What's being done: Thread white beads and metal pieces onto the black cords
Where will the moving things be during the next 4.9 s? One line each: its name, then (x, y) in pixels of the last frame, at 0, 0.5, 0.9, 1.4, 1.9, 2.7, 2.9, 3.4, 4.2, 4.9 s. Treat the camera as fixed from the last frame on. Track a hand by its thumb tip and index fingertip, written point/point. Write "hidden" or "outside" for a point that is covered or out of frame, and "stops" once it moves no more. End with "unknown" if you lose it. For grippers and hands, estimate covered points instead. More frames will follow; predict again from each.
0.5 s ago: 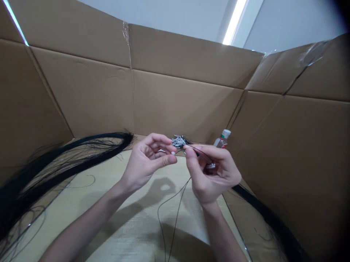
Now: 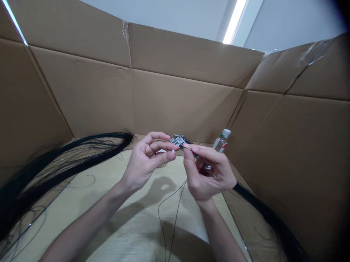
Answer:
black cord strung with white beads: (185, 183) (183, 184) (180, 190) (181, 189) (181, 190) (183, 180) (183, 179) (188, 180) (189, 189) (193, 188)
small white bead: (173, 151) (172, 149) (171, 148) (171, 148) (170, 147) (171, 145) (171, 144) hidden hidden hidden
left hand: (176, 153)/(169, 140) (176, 153)/(169, 140) (175, 151)/(168, 139) (175, 151)/(168, 139) (174, 150)/(166, 139) (171, 145)/(164, 136) (172, 144)/(164, 136) (170, 142)/(156, 131) (171, 145)/(157, 133) (173, 144)/(159, 134)
right hand: (185, 151)/(191, 150) (181, 155)/(190, 153) (175, 159)/(182, 157) (178, 158)/(187, 157) (178, 156)/(180, 155) (175, 145)/(178, 146) (175, 143)/(180, 144) (184, 142)/(181, 144) (184, 148)/(182, 155) (184, 148)/(181, 153)

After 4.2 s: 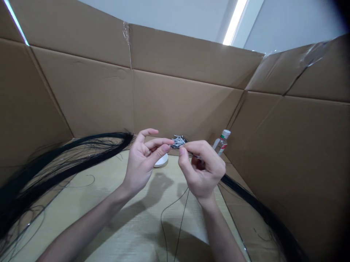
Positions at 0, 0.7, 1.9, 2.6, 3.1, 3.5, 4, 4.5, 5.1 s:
black cord strung with white beads: (188, 189) (192, 189) (188, 186) (189, 183) (186, 181) (186, 179) (173, 176) (178, 172) (195, 170)
small white bead: hidden hidden hidden (169, 148) (162, 141) (157, 136) (151, 130) (132, 126) (135, 132)
left hand: (170, 145)/(157, 134) (172, 145)/(159, 134) (168, 153)/(150, 124) (168, 150)/(161, 127) (165, 146)/(154, 125) (163, 141)/(166, 144) (143, 129)/(145, 135) (124, 121)/(126, 126) (127, 129)/(125, 136)
right hand: (183, 149)/(181, 156) (183, 148)/(180, 154) (174, 152)/(170, 155) (170, 152)/(169, 150) (173, 146)/(173, 148) (172, 145)/(173, 147) (170, 141)/(163, 140) (167, 151)/(169, 146) (180, 147)/(182, 156)

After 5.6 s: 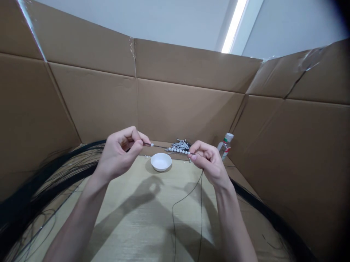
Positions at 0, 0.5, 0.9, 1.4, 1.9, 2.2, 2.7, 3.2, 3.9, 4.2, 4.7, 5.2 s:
black cord strung with white beads: (202, 172) (203, 178) (203, 177) (204, 176) (205, 178) (204, 178) (202, 181) (202, 182) (200, 187) (202, 186) (210, 177) (208, 181)
small white bead: (151, 145) (150, 149) (157, 153) (163, 151) hidden hidden hidden hidden hidden hidden hidden hidden
left hand: (146, 141)/(139, 148) (143, 143)/(136, 152) (146, 148)/(137, 156) (146, 141)/(149, 147) (160, 155)/(165, 151) (159, 155)/(163, 154) (161, 155)/(167, 154) (165, 157)/(170, 157) (170, 159)/(176, 156) (167, 157)/(169, 157) (153, 142)/(157, 148) (162, 155)/(158, 162)
right hand: (189, 155)/(190, 157) (185, 158)/(188, 167) (184, 158)/(186, 165) (187, 155)/(188, 164) (187, 155)/(189, 165) (185, 155)/(187, 165) (183, 156)/(183, 165) (182, 157)/(182, 166) (178, 158)/(177, 167) (179, 159)/(174, 164) (195, 146)/(192, 152) (184, 153)/(187, 161)

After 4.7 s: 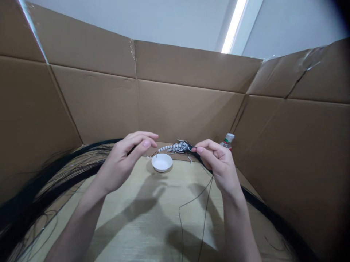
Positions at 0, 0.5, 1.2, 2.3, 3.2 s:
black cord strung with white beads: (212, 178) (209, 181) (207, 186) (205, 180) (195, 185)
left hand: (154, 142)/(158, 149) (163, 155)/(159, 163) (161, 155)/(156, 162) (160, 143)/(162, 154) (171, 160)/(167, 167)
right hand: (196, 146)/(193, 153) (185, 154)/(188, 162) (179, 155)/(180, 162) (185, 154)/(187, 159) (174, 162)/(176, 166)

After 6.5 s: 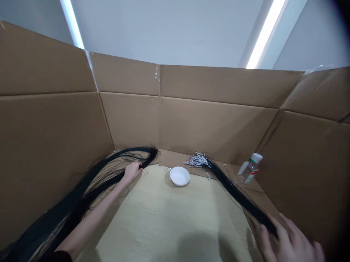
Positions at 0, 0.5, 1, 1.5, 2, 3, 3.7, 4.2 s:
plain black cord: hidden hidden (132, 155) (133, 153) (119, 162) (137, 152) (145, 175) (132, 154)
left hand: (147, 161)/(145, 163) (138, 153)/(136, 155) (131, 153)/(130, 156) (123, 161)/(121, 161) (111, 156)/(116, 155) (126, 119)/(126, 121) (136, 178)/(135, 176) (123, 162)/(127, 155)

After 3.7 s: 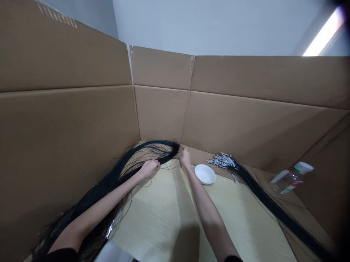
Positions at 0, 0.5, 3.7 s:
plain black cord: (170, 167) (162, 147) (201, 211)
left hand: (162, 169)/(160, 168) (153, 153)/(157, 147) (128, 155)/(121, 158)
right hand: (177, 151)/(180, 149) (170, 146)/(167, 144) (205, 155)/(208, 170)

